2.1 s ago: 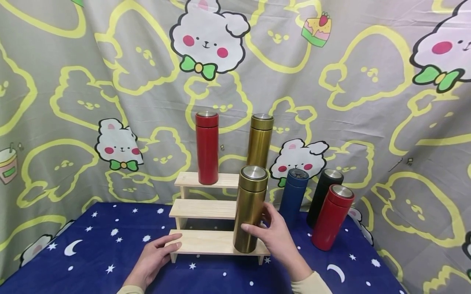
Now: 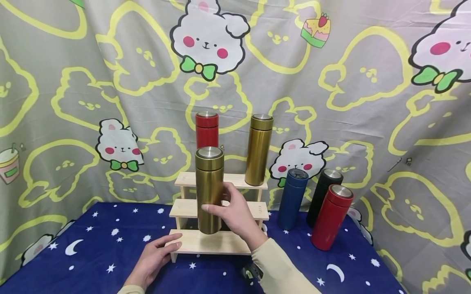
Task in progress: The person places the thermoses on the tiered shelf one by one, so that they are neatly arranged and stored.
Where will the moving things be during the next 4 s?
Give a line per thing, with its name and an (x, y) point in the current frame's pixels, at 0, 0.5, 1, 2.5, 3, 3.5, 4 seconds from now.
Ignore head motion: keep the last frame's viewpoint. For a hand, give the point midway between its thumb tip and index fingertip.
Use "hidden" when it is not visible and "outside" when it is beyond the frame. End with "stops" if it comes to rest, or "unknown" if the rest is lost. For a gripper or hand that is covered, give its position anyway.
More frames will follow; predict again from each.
gold thermos: (210, 190) (209, 178) (207, 176) (206, 179) stops
right hand: (208, 195) (208, 183) (206, 181) (208, 182) (222, 189) (242, 196) (262, 206)

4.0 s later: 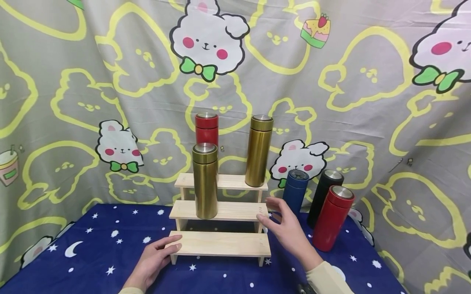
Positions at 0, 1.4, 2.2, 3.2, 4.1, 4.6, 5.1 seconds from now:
red thermos: (333, 218) (333, 218) (333, 218) (333, 218) (333, 218) (331, 218) (321, 217)
right hand: (262, 208) (313, 235) (344, 236) (341, 224) (335, 224) (332, 224) (322, 221)

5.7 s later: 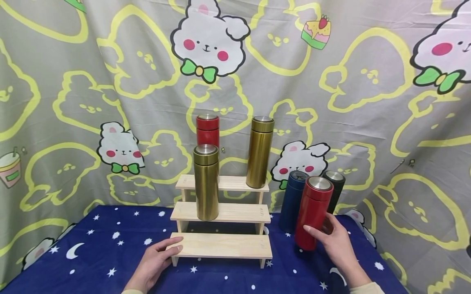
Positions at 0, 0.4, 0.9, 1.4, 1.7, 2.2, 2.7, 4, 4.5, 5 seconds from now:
red thermos: (313, 214) (306, 212) (300, 205) (293, 198) (289, 196) (279, 191) (268, 188) (261, 182) stops
right hand: (313, 217) (307, 215) (300, 208) (294, 203) (290, 202) (279, 198) (268, 194) (262, 188) (263, 188) (267, 191)

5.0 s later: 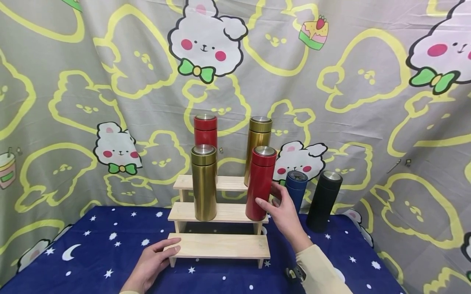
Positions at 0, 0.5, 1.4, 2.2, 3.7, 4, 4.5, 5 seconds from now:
blue thermos: (295, 191) (295, 191) (295, 191) (295, 191) (294, 201) stops
right hand: (265, 191) (274, 200) (292, 211) (305, 209) (295, 205) stops

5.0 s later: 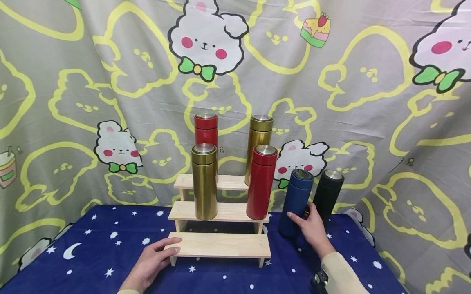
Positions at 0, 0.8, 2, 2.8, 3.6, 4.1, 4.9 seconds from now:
blue thermos: (296, 203) (300, 209) (304, 214) (296, 216) (277, 216) (266, 215) (244, 214)
right hand: (298, 208) (302, 211) (305, 216) (295, 220) (277, 220) (265, 220) (243, 220)

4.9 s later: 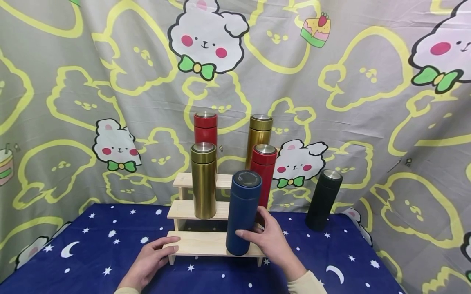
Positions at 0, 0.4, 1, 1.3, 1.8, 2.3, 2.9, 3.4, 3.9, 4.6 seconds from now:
blue thermos: (243, 213) (231, 215) (216, 216) (208, 217) (202, 216) stops
right hand: (242, 219) (231, 222) (217, 223) (209, 223) (202, 222) (199, 222) (200, 224) (211, 224) (228, 230) (260, 230)

